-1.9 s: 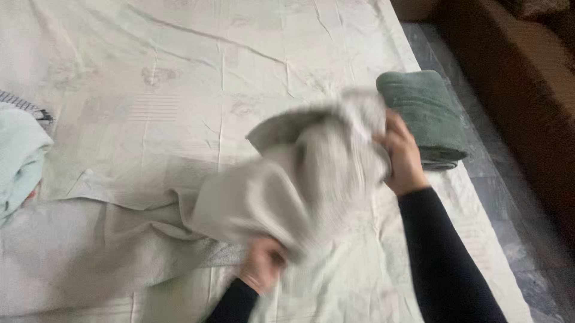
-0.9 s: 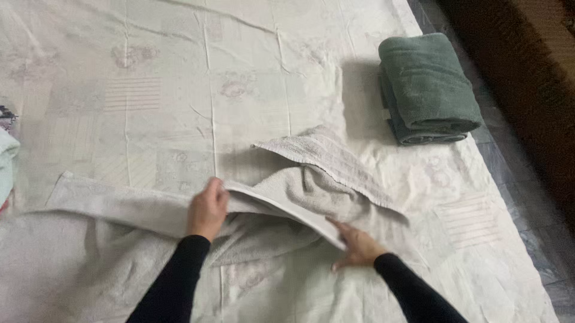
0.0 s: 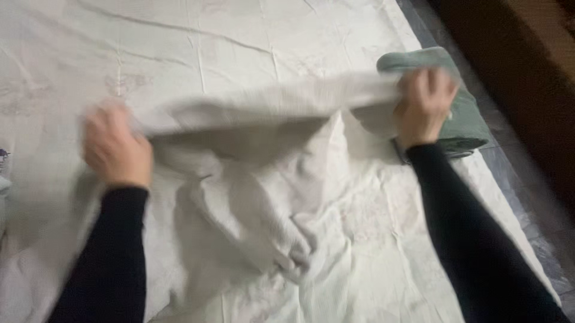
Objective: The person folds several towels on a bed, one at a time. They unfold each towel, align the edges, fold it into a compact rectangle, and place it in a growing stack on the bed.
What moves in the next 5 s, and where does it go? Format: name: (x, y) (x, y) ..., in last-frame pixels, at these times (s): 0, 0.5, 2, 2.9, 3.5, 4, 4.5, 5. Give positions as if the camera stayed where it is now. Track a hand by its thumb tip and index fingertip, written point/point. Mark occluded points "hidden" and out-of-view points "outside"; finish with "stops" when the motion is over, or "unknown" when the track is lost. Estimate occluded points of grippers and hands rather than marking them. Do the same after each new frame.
light grey towel: (225, 184) (200, 232) (226, 224) (238, 226) (284, 195) (255, 214) (310, 186) (256, 208)
left hand: (134, 134)/(115, 110) (228, 270)/(229, 280) (362, 203)/(363, 190) (219, 167)/(214, 150) (232, 83)/(226, 97) (370, 170)/(358, 188) (281, 54)/(276, 53) (381, 185)/(378, 176)
right hand: (408, 83)/(410, 82) (328, 211)/(336, 222) (362, 226)/(358, 221) (390, 252)/(385, 243) (456, 196)/(461, 196) (414, 213)/(412, 211) (454, 179)/(465, 172) (395, 191)/(385, 185)

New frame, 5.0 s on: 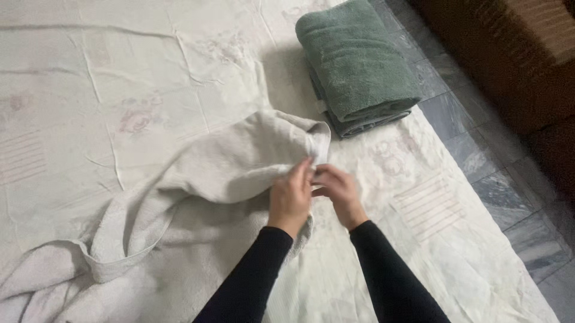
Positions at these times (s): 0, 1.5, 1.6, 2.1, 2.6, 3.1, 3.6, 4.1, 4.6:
light grey towel: (171, 229) (205, 242) (200, 246) (203, 241) (203, 238) (201, 246) (197, 247) (147, 200) (191, 219)
left hand: (309, 171)/(308, 161) (232, 311)/(212, 293) (212, 294)/(201, 279) (186, 266)/(182, 251) (258, 244)/(257, 235) (241, 299)/(241, 281) (222, 293)/(220, 301) (49, 180)/(49, 176) (122, 300)/(125, 270)
right hand: (323, 176)/(314, 169) (424, 163)/(430, 168) (427, 160)/(435, 165) (420, 174)/(431, 176) (421, 177)/(430, 184) (429, 174)/(441, 177) (430, 169)/(443, 172) (386, 118)/(382, 106) (393, 187)/(386, 176)

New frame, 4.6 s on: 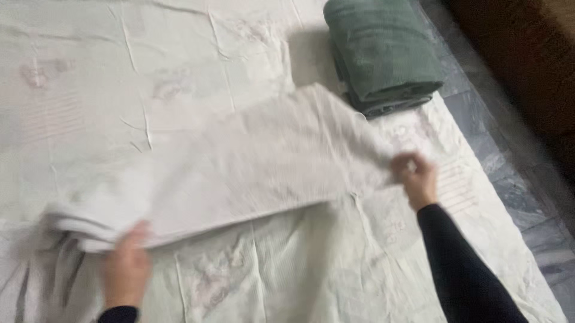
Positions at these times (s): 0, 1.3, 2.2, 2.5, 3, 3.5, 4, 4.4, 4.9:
light grey towel: (207, 184) (206, 212) (203, 219) (202, 222) (187, 231) (151, 235) (166, 230) (166, 229) (107, 243)
left hand: (139, 252)/(143, 226) (306, 199)/(296, 165) (316, 229)/(319, 215) (344, 245)/(337, 211) (59, 290)/(36, 288) outside outside (42, 266)/(17, 236) (30, 282)/(41, 265)
right hand: (402, 171)/(396, 160) (357, 134)/(363, 123) (365, 162)/(375, 159) (367, 162)/(378, 140) (225, 206)/(223, 187) (46, 266)/(37, 251) (61, 282)/(44, 277) (68, 284)/(52, 279) outside

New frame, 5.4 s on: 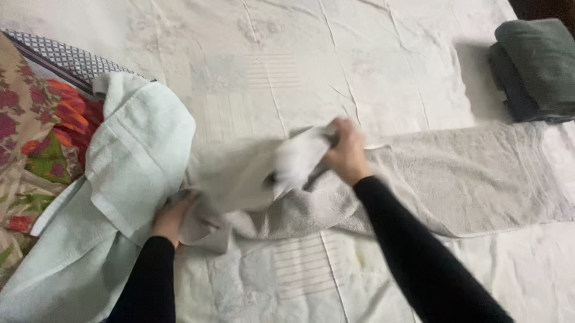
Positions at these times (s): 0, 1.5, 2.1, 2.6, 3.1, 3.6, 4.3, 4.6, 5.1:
light grey towel: (373, 175) (364, 190) (366, 192) (350, 197) (342, 197) (330, 196) (330, 196) (357, 199) (414, 199)
left hand: (195, 195)/(190, 198) (192, 228)/(176, 197) (200, 205)/(177, 205) (189, 217)/(160, 221) (181, 232)/(143, 220) (322, 250)/(318, 225) (429, 248)/(430, 219) (438, 230)/(444, 203) (503, 244)/(506, 218)
right hand: (328, 143)/(336, 128) (257, 258)/(251, 249) (314, 225)/(301, 214) (300, 254)/(298, 248) (361, 245)/(359, 222) (410, 248)/(412, 227) (515, 180)/(524, 169) (528, 174)/(540, 167) outside

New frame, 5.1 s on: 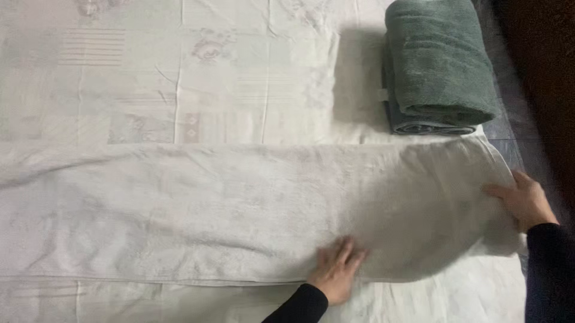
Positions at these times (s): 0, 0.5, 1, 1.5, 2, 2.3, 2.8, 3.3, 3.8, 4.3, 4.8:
light grey towel: (234, 211) (192, 206) (189, 209) (176, 205) (127, 208) (131, 205) (130, 210) (131, 214) (132, 213) (130, 211) (86, 213)
left hand: (344, 272)/(356, 243) (268, 213)/(267, 217) (275, 245)/(263, 246) (253, 231)/(249, 225) (198, 227)/(195, 219) (184, 216)/(177, 212) outside (14, 165)/(19, 139) (23, 188)/(5, 172) (90, 199)/(79, 175) (141, 211)/(164, 205)
right hand: (480, 188)/(499, 172) (276, 210)/(281, 189) (331, 217)/(329, 191) (302, 200)/(319, 172) (207, 228)/(222, 193) (209, 229)/(219, 193) (106, 243)/(104, 226) (30, 267)/(31, 253) (30, 288)/(32, 272) (197, 210)/(213, 198) (185, 228)/(223, 189)

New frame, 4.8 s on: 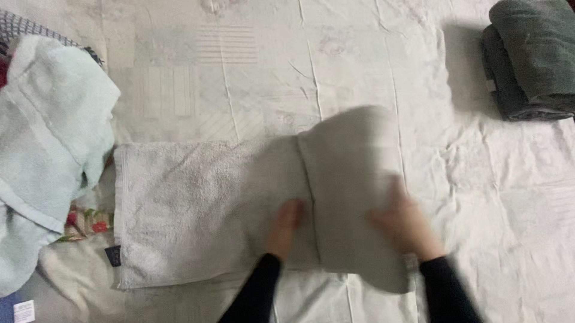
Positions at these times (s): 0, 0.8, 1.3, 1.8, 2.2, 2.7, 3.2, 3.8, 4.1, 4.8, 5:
light grey towel: (270, 206) (243, 214) (183, 211) (219, 223) (355, 242) (460, 290) (546, 239) outside outside (551, 55) (544, 62)
left hand: (297, 204)/(302, 198) (212, 200)/(210, 192) (144, 213)/(135, 210) (187, 225)/(200, 229) (289, 209)/(235, 161) (379, 173)/(362, 190) (484, 170)/(465, 181) (558, 72)/(544, 72) outside (552, 80)/(509, 42) (527, 84)/(461, 81)
right hand: (362, 216)/(386, 179) (298, 213)/(319, 186) (189, 212)/(202, 185) (245, 238)/(254, 206) (389, 280)/(382, 217) outside/(512, 261) outside outside outside outside/(568, 90) (573, 105)/outside

